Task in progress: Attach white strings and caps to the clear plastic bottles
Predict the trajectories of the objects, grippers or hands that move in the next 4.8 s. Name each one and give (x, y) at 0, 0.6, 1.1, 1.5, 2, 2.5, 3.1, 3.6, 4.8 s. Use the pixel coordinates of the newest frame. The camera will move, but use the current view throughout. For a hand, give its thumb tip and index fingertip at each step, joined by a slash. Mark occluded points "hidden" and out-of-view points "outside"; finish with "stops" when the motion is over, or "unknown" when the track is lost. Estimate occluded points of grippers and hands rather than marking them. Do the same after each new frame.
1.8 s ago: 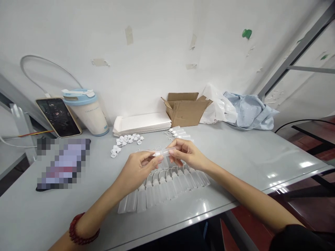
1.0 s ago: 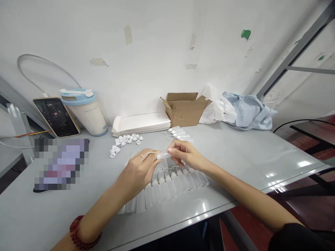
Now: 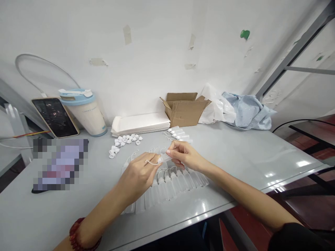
clear plastic bottle with white cap: (165, 158) (165, 154) (165, 158) (170, 144) (179, 144) (184, 142) (187, 144) stops
small white cap: hidden hidden hidden hidden (140, 139) (139, 144) (137, 148) (140, 145) (156, 159)
left hand: (159, 162)/(163, 163) (161, 157)/(161, 162) (161, 158)/(157, 173) (143, 148)/(147, 147) (137, 147)/(142, 144) (138, 147)/(142, 147) (137, 149)/(140, 147) (144, 146)/(142, 143) (159, 159)/(160, 163)
right hand: (166, 151)/(173, 155) (165, 150)/(170, 153) (163, 159)/(163, 162) (169, 145)/(170, 146) (180, 146)/(179, 142) (188, 144)/(185, 139) (167, 159)/(164, 157) (164, 165)/(163, 165) (166, 165)/(166, 165)

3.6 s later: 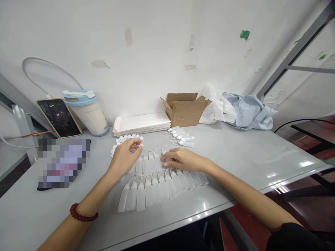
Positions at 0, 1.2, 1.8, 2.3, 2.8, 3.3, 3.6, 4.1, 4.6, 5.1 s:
clear plastic bottle with string: (165, 157) (163, 162) (165, 161) (165, 158) (164, 161) (165, 163) (165, 164) (166, 159) stops
small white cap: (141, 145) (156, 158) (156, 155) (158, 153) (156, 161) (158, 160) (159, 162) (158, 158) (159, 158) (160, 161)
left hand: (144, 146)/(142, 143) (160, 158)/(160, 162) (159, 152)/(158, 160) (156, 154)/(159, 152) (162, 164)/(157, 158) (161, 158)/(160, 167) (163, 159)/(162, 165) (163, 160)/(161, 159) (162, 158)/(161, 163) (164, 158)/(160, 168)
right hand: (165, 164)/(163, 164) (166, 164)/(166, 164) (166, 159)/(166, 159) (166, 156)/(168, 158) (165, 162)/(167, 162) (167, 165)/(169, 164) (167, 164)/(169, 163) (167, 157)/(170, 157) stops

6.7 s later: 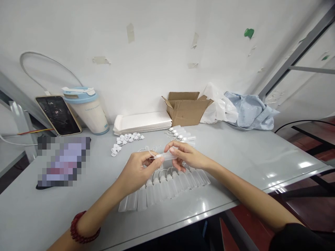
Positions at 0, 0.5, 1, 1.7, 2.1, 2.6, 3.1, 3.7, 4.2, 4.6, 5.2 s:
clear plastic bottle with string: (168, 156) (166, 155) (168, 153) (167, 156) (167, 155) (169, 157) (168, 157) (168, 156) (178, 146) (181, 145) (183, 147)
small white cap: (159, 157) (159, 156) (159, 156) (161, 156) (160, 156) (163, 158) (162, 159) (162, 158) (172, 145) (175, 144) (176, 145)
small white cap: hidden hidden hidden hidden hidden hidden hidden hidden hidden (123, 147) (130, 148)
left hand: (164, 157)/(161, 168) (164, 156)/(157, 171) (164, 157)/(158, 172) (164, 158)/(158, 170) (164, 156)/(162, 171) (163, 161)/(161, 170) (165, 156)/(161, 173) (163, 158)/(158, 170) (127, 145)/(129, 142) (121, 151)/(123, 146) (128, 149)/(130, 147)
right hand: (169, 150)/(167, 154) (167, 151)/(173, 159) (166, 156)/(166, 157) (169, 150)/(170, 159) (168, 154)/(165, 158) (169, 150)/(177, 161) (168, 153)/(167, 160) (168, 152)/(170, 161) (176, 145)/(176, 143) (179, 145)/(179, 143) (168, 164)/(159, 164)

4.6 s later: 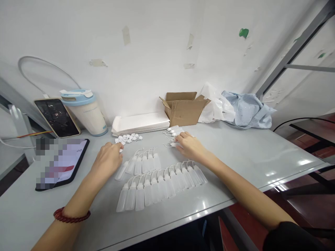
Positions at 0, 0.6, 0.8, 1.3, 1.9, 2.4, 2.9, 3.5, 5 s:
clear plastic bottle with string: (157, 162) (157, 162) (158, 161) (162, 153) (162, 144) (160, 146) (162, 149) (163, 148) (162, 153)
small white cap: (121, 148) (128, 149) (128, 146) (132, 145) (144, 151) (147, 151) hidden hidden hidden
left hand: (119, 152)/(121, 147) (126, 150)/(129, 148) (127, 148)/(130, 146) (133, 146)/(135, 144) (143, 149)/(150, 151) (146, 148)/(154, 151) (150, 153)/(156, 156) (159, 157)/(158, 162) (157, 150)/(159, 152)
right hand: (177, 146)/(177, 143) (166, 164)/(156, 164) (167, 164)/(156, 165) (171, 157)/(159, 157) (170, 152)/(160, 149) (168, 155)/(160, 153) (167, 149)/(165, 148) (167, 150)/(166, 148) (164, 160)/(157, 148)

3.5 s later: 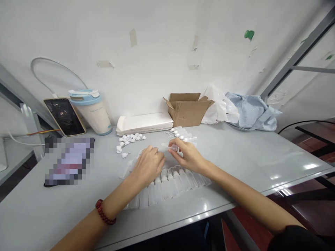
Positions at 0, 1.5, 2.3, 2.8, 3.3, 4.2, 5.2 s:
clear plastic bottle with string: (166, 148) (165, 153) (171, 145) (167, 152) (169, 156) (171, 159) (166, 153)
small white cap: hidden hidden (153, 151) (154, 150) (159, 153) (161, 158) (159, 154)
left hand: (163, 156)/(161, 162) (161, 150)/(163, 152) (158, 153)/(159, 151) (160, 152)/(160, 148) (163, 155)/(162, 152) (167, 159)/(168, 160) (163, 152)/(162, 158)
right hand: (171, 150)/(170, 148) (168, 160)/(161, 148) (171, 150)/(168, 140) (170, 154)/(161, 151) (170, 154)/(165, 154) (168, 152)/(168, 154) (169, 148)/(170, 154)

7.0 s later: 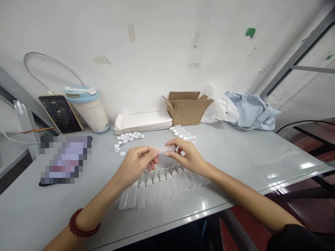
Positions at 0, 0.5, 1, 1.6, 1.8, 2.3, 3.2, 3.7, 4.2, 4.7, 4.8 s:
clear plastic bottle with string: (167, 149) (166, 150) (167, 152) (165, 152) (165, 154) (167, 154) (185, 132) (187, 138) stops
small white cap: (158, 151) (160, 150) (159, 154) (160, 153) (160, 156) (162, 156) (176, 133) (179, 139) stops
clear plastic bottle with string: hidden hidden hidden hidden hidden hidden (154, 161) (154, 161) (162, 155) (165, 157) (165, 158)
small white cap: (122, 154) (122, 154) (122, 154) (122, 154) (122, 154) (122, 154) (123, 153) (128, 153) (135, 148) (154, 147) (156, 149)
left hand: (162, 150)/(160, 163) (163, 154)/(163, 152) (162, 151)/(160, 167) (163, 154)/(162, 161) (163, 155)/(161, 166) (161, 159)/(162, 160) (122, 151)/(123, 150) (127, 153)/(129, 157) (137, 150)/(138, 147) (157, 148)/(153, 145) (158, 149)/(155, 146)
right hand: (166, 152)/(166, 149) (168, 150)/(166, 153) (168, 152)/(165, 152) (169, 148)/(166, 154) (169, 149)/(166, 155) (168, 147)/(171, 158) (183, 133)/(180, 130) (162, 175)/(152, 163) (163, 163)/(158, 160) (165, 160)/(162, 160) (166, 160)/(162, 161)

